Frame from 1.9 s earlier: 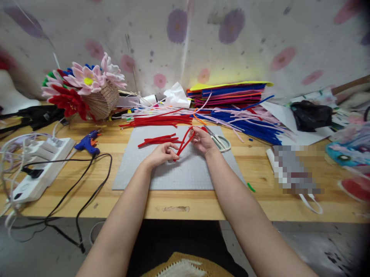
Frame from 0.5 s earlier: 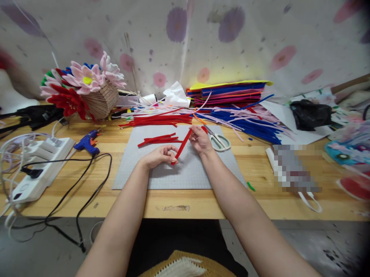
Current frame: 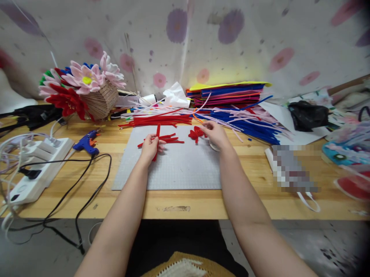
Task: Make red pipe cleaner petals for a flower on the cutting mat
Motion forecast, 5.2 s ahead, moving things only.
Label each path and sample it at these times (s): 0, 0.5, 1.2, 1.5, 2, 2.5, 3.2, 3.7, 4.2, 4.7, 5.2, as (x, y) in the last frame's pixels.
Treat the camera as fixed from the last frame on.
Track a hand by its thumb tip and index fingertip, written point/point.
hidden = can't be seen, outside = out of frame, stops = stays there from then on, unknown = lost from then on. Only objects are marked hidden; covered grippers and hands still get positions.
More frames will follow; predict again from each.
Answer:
white-handled scissors: (214, 144) (214, 137) (184, 138) (181, 143) (181, 143) (184, 140) (182, 140) (181, 141) (212, 125) (216, 133) (216, 133)
long red pipe cleaner: (157, 142) (159, 144) (156, 140) (159, 143) (161, 143) (169, 142) (169, 142) (168, 142) hidden hidden hidden
left hand: (134, 135)/(132, 135) (136, 140)/(134, 139) (132, 135)/(132, 137) (133, 133)/(133, 136) (134, 134)/(134, 136) (144, 137)/(143, 142) (146, 141)/(141, 145) (145, 142)/(141, 146) unknown
right hand: (174, 127)/(175, 124) (188, 137)/(193, 134) (160, 128)/(152, 139) (156, 133)/(147, 146) (159, 132)/(146, 148) (166, 127)/(148, 143) (167, 126)/(150, 141) (156, 131)/(150, 143) (179, 121)/(179, 125) (189, 133)/(191, 129) (189, 133)/(191, 131)

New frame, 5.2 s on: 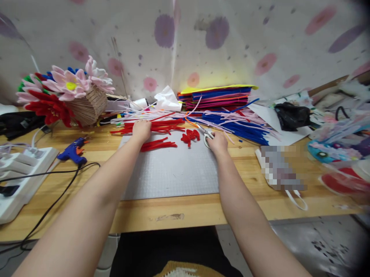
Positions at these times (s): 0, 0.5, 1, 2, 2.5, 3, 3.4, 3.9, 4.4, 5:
long red pipe cleaner: hidden (152, 121) (155, 119) (168, 137) (164, 134) (163, 140) (163, 139) (160, 141) (161, 140) (172, 150)
left hand: (123, 128)/(123, 126) (119, 124)/(121, 122) (123, 121)/(124, 116) (128, 146)/(128, 141) (138, 147)/(140, 147) (143, 155)/(145, 154) (142, 152)/(143, 153) (142, 151)/(142, 152) (143, 153)/(143, 157) (148, 160)/(148, 161)
right hand: (182, 136)/(183, 133) (181, 137)/(184, 133) (180, 138)/(183, 135) (154, 137)/(153, 138) (141, 142)/(139, 146) (138, 144)/(139, 146) (137, 144)/(141, 148) (136, 146)/(140, 149) (137, 145)/(137, 143) (146, 140)/(144, 143)

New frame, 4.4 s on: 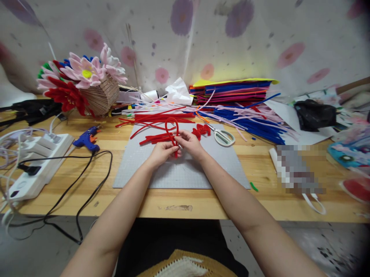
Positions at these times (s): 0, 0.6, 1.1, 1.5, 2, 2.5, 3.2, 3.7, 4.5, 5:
white-handled scissors: (220, 135) (220, 135) (220, 135) (220, 135) (220, 135) (220, 135) (220, 135) (217, 134) (190, 135) (181, 146)
long red pipe cleaner: (173, 133) (184, 144) (185, 146) (186, 146) (186, 147) (187, 149) (179, 147) (164, 140) (163, 143) (160, 141)
left hand: (153, 145)/(152, 149) (159, 153)/(158, 154) (159, 155)/(159, 157) (159, 155)/(158, 156) (160, 161)/(158, 162) (159, 160)/(159, 162) (157, 146)/(158, 146) (138, 139)/(139, 136) (135, 141)/(134, 139) (134, 137)/(131, 136)
right hand: (149, 136)/(148, 135) (158, 132)/(155, 135) (166, 123)/(164, 129) (167, 124)/(165, 128) (174, 121)/(172, 126) (167, 126)/(165, 128) (161, 128)/(161, 129) (193, 136)/(193, 132) (168, 123)/(154, 135) (160, 130)/(146, 151)

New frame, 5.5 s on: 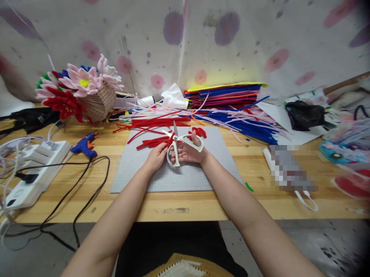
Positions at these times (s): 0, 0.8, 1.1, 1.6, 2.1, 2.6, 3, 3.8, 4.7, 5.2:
white-handled scissors: (179, 143) (180, 142) (179, 143) (216, 132) (211, 135) (209, 132) (212, 138) stops
short red pipe cleaner piece: hidden hidden hidden hidden hidden hidden (165, 145) (173, 142) (169, 143) (173, 144)
left hand: (142, 146)/(145, 147) (141, 147)/(145, 146) (139, 147)/(143, 146) (130, 144)/(134, 136) (132, 146)/(132, 144) (131, 145)/(131, 144) (135, 142)/(138, 141) (144, 146)/(145, 145) (146, 150)/(148, 151) (149, 153)/(150, 153)
right hand: (165, 128)/(147, 146) (157, 131)/(149, 143) (152, 138)/(149, 146) (189, 132)/(191, 132) (188, 136)/(191, 132) (179, 129)/(178, 127) (141, 147)/(137, 140) (151, 139)/(152, 138) (144, 142)/(147, 142) (151, 136)/(143, 135)

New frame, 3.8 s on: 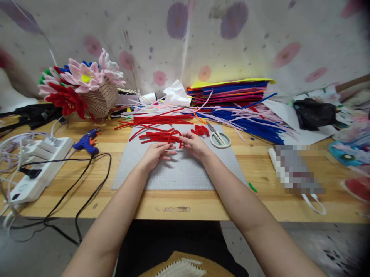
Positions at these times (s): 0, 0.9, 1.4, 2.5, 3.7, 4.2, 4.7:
short red pipe cleaner piece: (175, 140) (172, 141) (175, 142) (180, 147) (172, 150) stops
left hand: (146, 144)/(147, 143) (148, 148)/(150, 149) (151, 151)/(152, 151) (156, 154)/(153, 146) (128, 141)/(128, 141) (135, 137)/(136, 135) (138, 136)/(140, 137)
right hand: (153, 137)/(154, 135) (146, 140)/(149, 140) (153, 133)/(145, 133) (154, 136)/(155, 136) (153, 141)/(149, 138) (152, 138)/(150, 139) (150, 135)/(148, 137)

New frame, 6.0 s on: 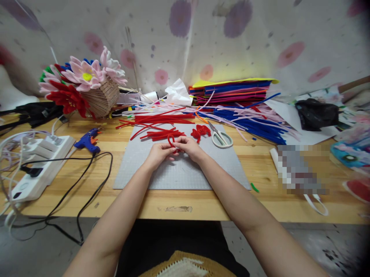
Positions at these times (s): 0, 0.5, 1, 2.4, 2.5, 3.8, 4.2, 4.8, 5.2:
short red pipe cleaner piece: hidden hidden hidden (172, 136) (173, 137) (173, 131) (176, 130) (177, 146) (176, 146)
left hand: (153, 148)/(152, 146) (153, 150)/(154, 150) (155, 151)/(155, 151) (133, 138)/(134, 136) (132, 139)/(134, 137) (133, 134)/(137, 128) (136, 134)/(138, 130) (150, 140)/(150, 139) (151, 143)/(153, 142)
right hand: (146, 142)/(149, 143) (152, 133)/(145, 137) (152, 135)/(149, 137) (158, 136)/(157, 135) (161, 134)/(159, 133) (157, 134)/(157, 122) (160, 129)/(158, 129) (150, 139)/(152, 142) (149, 141)/(152, 139)

